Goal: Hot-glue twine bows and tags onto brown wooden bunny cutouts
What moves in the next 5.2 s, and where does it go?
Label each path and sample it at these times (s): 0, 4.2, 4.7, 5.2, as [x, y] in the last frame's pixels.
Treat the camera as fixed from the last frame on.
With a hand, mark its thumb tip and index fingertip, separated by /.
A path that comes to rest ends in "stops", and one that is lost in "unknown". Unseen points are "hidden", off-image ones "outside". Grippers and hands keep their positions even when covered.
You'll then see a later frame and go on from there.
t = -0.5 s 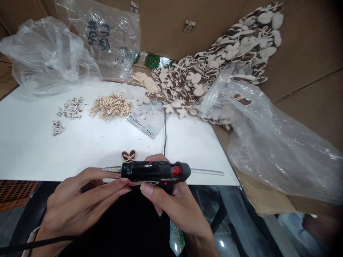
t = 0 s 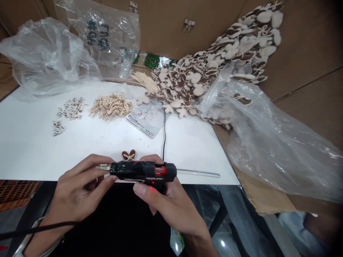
black hot glue gun: [142, 171] [161, 136] [170, 133] [170, 132]
right hand: [130, 185]/[135, 166] [159, 135]/[157, 153] [172, 129]/[166, 146] [172, 130]/[165, 144]

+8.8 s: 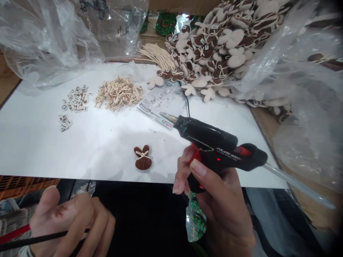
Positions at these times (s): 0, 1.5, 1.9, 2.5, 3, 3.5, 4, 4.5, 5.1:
black hot glue gun: [214, 145] [177, 155] [261, 149] [188, 161] [178, 161] [177, 161] [177, 161] [178, 161] [180, 161]
right hand: [184, 154]/[181, 165] [117, 179]/[138, 178] [166, 164]/[188, 161] [196, 153]/[197, 194] [182, 153]/[189, 195] [181, 153]/[196, 197] [180, 153]/[191, 193] [182, 154]/[195, 194] [184, 152]/[197, 192]

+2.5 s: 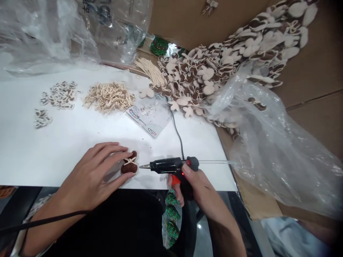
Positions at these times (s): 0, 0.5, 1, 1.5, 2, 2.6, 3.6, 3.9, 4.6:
black hot glue gun: [171, 167] [163, 167] [162, 167] [162, 167] [163, 167] [164, 167] [175, 161] [183, 155] [186, 151]
left hand: [131, 170]/[134, 154] [130, 171]/[130, 153] [130, 170]/[131, 153] [130, 170]/[130, 153] [131, 171]/[130, 153] [131, 171]/[131, 154] [127, 166]/[129, 153] [114, 155]/[114, 140] [57, 106]/[70, 106]
right hand: [179, 160]/[176, 198] [167, 160]/[169, 198] [167, 159]/[176, 200] [167, 159]/[172, 197] [168, 160]/[175, 197] [169, 159]/[176, 196] [184, 157]/[181, 194] [195, 152]/[178, 182] [201, 151]/[174, 176]

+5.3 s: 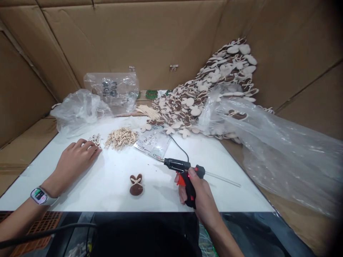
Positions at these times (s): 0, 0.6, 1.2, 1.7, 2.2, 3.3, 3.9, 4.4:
black hot glue gun: [181, 168] [184, 167] [179, 164] [168, 164] [170, 170] [161, 181] [158, 182] [161, 182]
small white label tag: hidden hidden [120, 170] [133, 180] [147, 190] [142, 189] stops
left hand: [96, 150]/[97, 152] [95, 146]/[95, 150] [107, 175]/[116, 172] unknown
right hand: [190, 166]/[180, 196] [188, 164]/[181, 192] [166, 164]/[170, 191] [137, 188]/[141, 180] [143, 190]/[147, 188] [143, 191]/[150, 184] stops

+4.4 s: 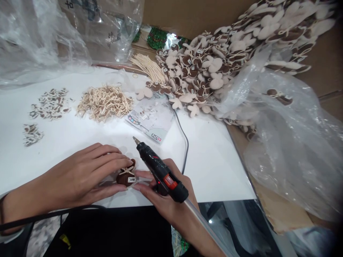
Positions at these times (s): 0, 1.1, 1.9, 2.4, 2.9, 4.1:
black hot glue gun: [161, 173] [166, 169] [168, 167] [175, 161] stops
brown bunny cutout with twine bow: [126, 174] [125, 169] [125, 172] [123, 171] [123, 172] [120, 165]
small white label tag: [131, 179] hidden hidden hidden hidden [125, 173]
left hand: [123, 180]/[133, 165] [107, 186]/[133, 180] [114, 181]/[130, 180] [114, 184]/[132, 181] [119, 179]/[128, 179] [119, 178]/[123, 158]
right hand: [135, 185]/[145, 171] [144, 179]/[148, 171] [149, 177]/[153, 170] [156, 172]/[159, 168] [158, 169]/[158, 164] [160, 169]/[158, 168]

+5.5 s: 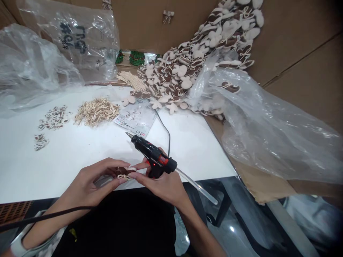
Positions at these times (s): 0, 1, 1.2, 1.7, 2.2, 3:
black hot glue gun: [153, 156] [153, 155] [151, 153] [156, 145] [160, 144] [160, 144]
brown bunny cutout with twine bow: [123, 173] [126, 172] [124, 171] [101, 105] hidden hidden
left hand: [123, 176]/[128, 167] [125, 175]/[127, 168] [124, 176]/[128, 168] [114, 108]/[109, 101] [113, 59]/[94, 32] [24, 113]/[24, 114]
right hand: [128, 172]/[132, 167] [129, 169]/[133, 167] [129, 167]/[132, 165] [133, 159]/[140, 155] [136, 158]/[145, 153] [137, 158]/[142, 158]

